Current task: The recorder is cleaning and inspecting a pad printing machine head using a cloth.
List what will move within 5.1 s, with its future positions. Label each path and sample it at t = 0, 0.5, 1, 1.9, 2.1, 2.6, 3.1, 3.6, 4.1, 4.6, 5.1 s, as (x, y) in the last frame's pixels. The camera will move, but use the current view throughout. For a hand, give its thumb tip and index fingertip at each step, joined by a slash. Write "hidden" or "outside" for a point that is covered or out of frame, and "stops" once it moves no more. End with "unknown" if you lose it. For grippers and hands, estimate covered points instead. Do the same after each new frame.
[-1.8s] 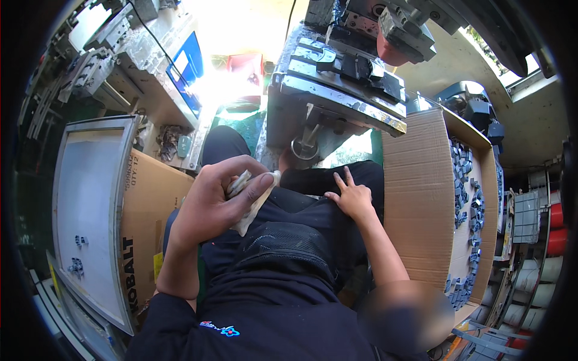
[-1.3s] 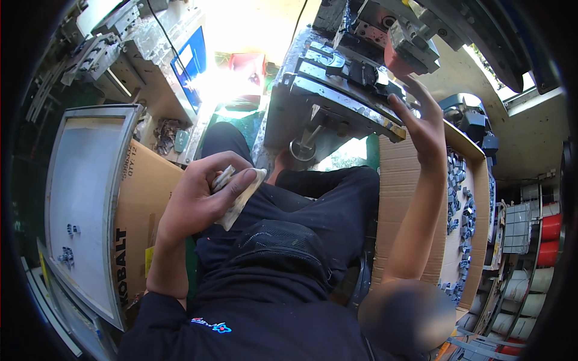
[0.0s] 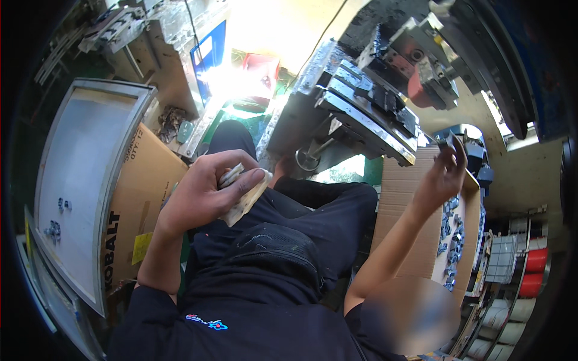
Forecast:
stained off-white cloth: (243, 196) (155, 148) (157, 173) (183, 168) (201, 172) (232, 186) (246, 194) (239, 183) (258, 199) (320, 166) (283, 164)
small dark plastic part: (445, 140) (258, 105) hidden hidden hidden hidden hidden hidden hidden hidden hidden
left hand: (261, 173)/(256, 176) (156, 113)/(165, 118) (153, 154)/(160, 160) (169, 139)/(173, 142) (190, 145)/(193, 150) (232, 158)/(233, 173) (250, 184)/(256, 186) (238, 170)/(244, 170) (242, 160)/(260, 159) (100, 141)/(182, 94) (79, 148)/(155, 90)
right hand: (444, 145)/(449, 139) (257, 130)/(275, 100) (261, 87)/(284, 82) (389, 220)/(274, 116) (376, 246)/(286, 128) (242, 199)/(264, 150) (246, 189)/(257, 147) (281, 187)/(286, 159) (284, 198)/(281, 177) (342, 167)/(335, 162) (300, 169)/(300, 167)

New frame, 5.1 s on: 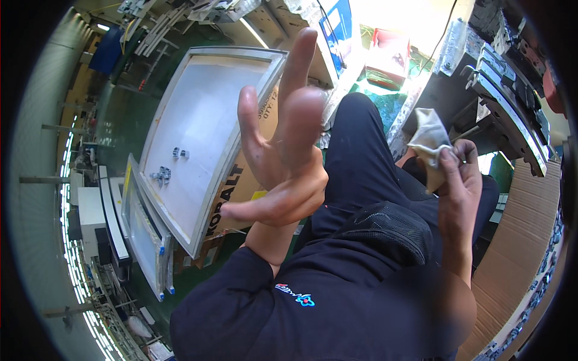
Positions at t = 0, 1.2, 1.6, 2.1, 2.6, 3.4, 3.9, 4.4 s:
stained off-white cloth: (431, 144) (452, 144) (467, 144) (478, 155) (455, 159) (462, 166) (471, 178) (468, 176)
left hand: (213, 96)/(315, 42) (367, 126)/(340, 100) (371, 92)/(391, 104) (358, 89)/(342, 74) (351, 85)/(346, 90) (374, 83)/(391, 95) (381, 118)/(384, 120) (345, 90)/(357, 99)
right hand: (446, 153)/(446, 151) (474, 149)/(464, 130) (486, 151)/(481, 133) (500, 160)/(493, 141) (481, 155)/(468, 138) (483, 169)/(474, 151) (493, 184)/(486, 165) (486, 181)/(476, 165)

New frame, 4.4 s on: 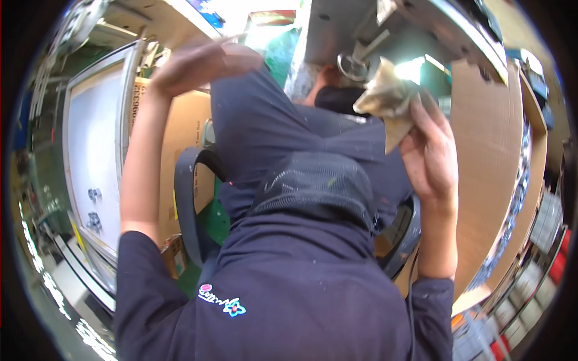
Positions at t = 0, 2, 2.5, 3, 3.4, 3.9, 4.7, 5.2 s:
stained off-white cloth: (387, 99) (550, 99) hidden hidden (521, 127) (309, 99) (311, 82) (300, 65)
left hand: (207, 51)/(226, 53) (233, 87)/(239, 83) unknown

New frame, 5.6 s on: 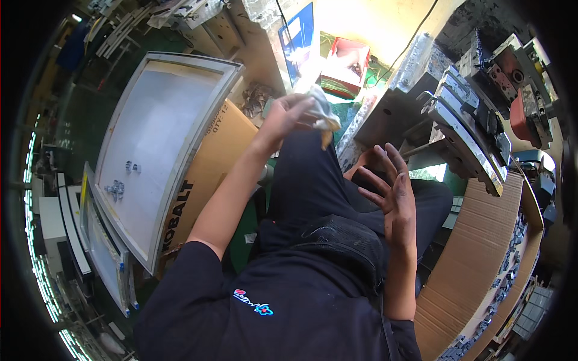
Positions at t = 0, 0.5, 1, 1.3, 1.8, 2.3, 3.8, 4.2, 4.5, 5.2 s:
stained off-white cloth: (322, 113) (264, 80) hidden hidden hidden hidden outside outside outside (179, 0)
left hand: (309, 100)/(313, 102) (258, 73)/(251, 73) (328, 164)/(325, 134) (332, 135)/(336, 130) (334, 100)/(335, 96) (269, 114)/(268, 117) outside outside outside (151, 18)/(137, 19)
right hand: (406, 172)/(388, 149) (408, 182)/(390, 160) (421, 186)/(399, 168) (423, 191)/(402, 171) (404, 201)/(407, 183) (427, 227)/(439, 213) (420, 216)/(431, 204) (417, 217)/(428, 202) unknown

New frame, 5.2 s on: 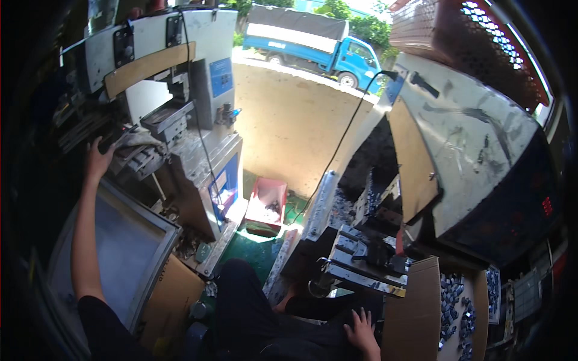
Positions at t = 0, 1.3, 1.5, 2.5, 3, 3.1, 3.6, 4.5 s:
left hand: (111, 147)/(101, 140) (271, 352)/(302, 357) outside outside outside outside outside outside
right hand: (345, 329)/(352, 315) (273, 95)/(272, 91) (287, 142)/(282, 131) outside outside outside outside outside

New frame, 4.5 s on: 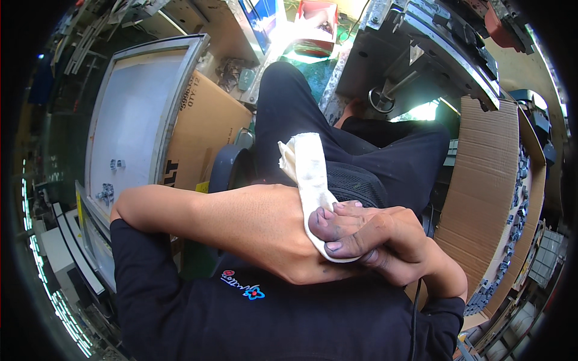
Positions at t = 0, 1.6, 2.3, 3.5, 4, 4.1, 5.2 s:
cleaner white cloth: (310, 177) (357, 168) (379, 136) (419, 141) (387, 165) (375, 171) (302, 136)
left hand: (311, 247)/(346, 254) (325, 243)/(363, 245) (204, 102)/(339, 12) (236, 67)/(309, 45) (244, 262)/(308, 47) (246, 262)/(301, 45) (339, 235)/(377, 221)
right hand: (357, 258)/(334, 250) (400, 151)/(376, 159) (433, 126)/(399, 120) (468, 139)/(454, 123) (438, 142)/(420, 134) (430, 145)/(412, 137) (335, 212)/(329, 189)

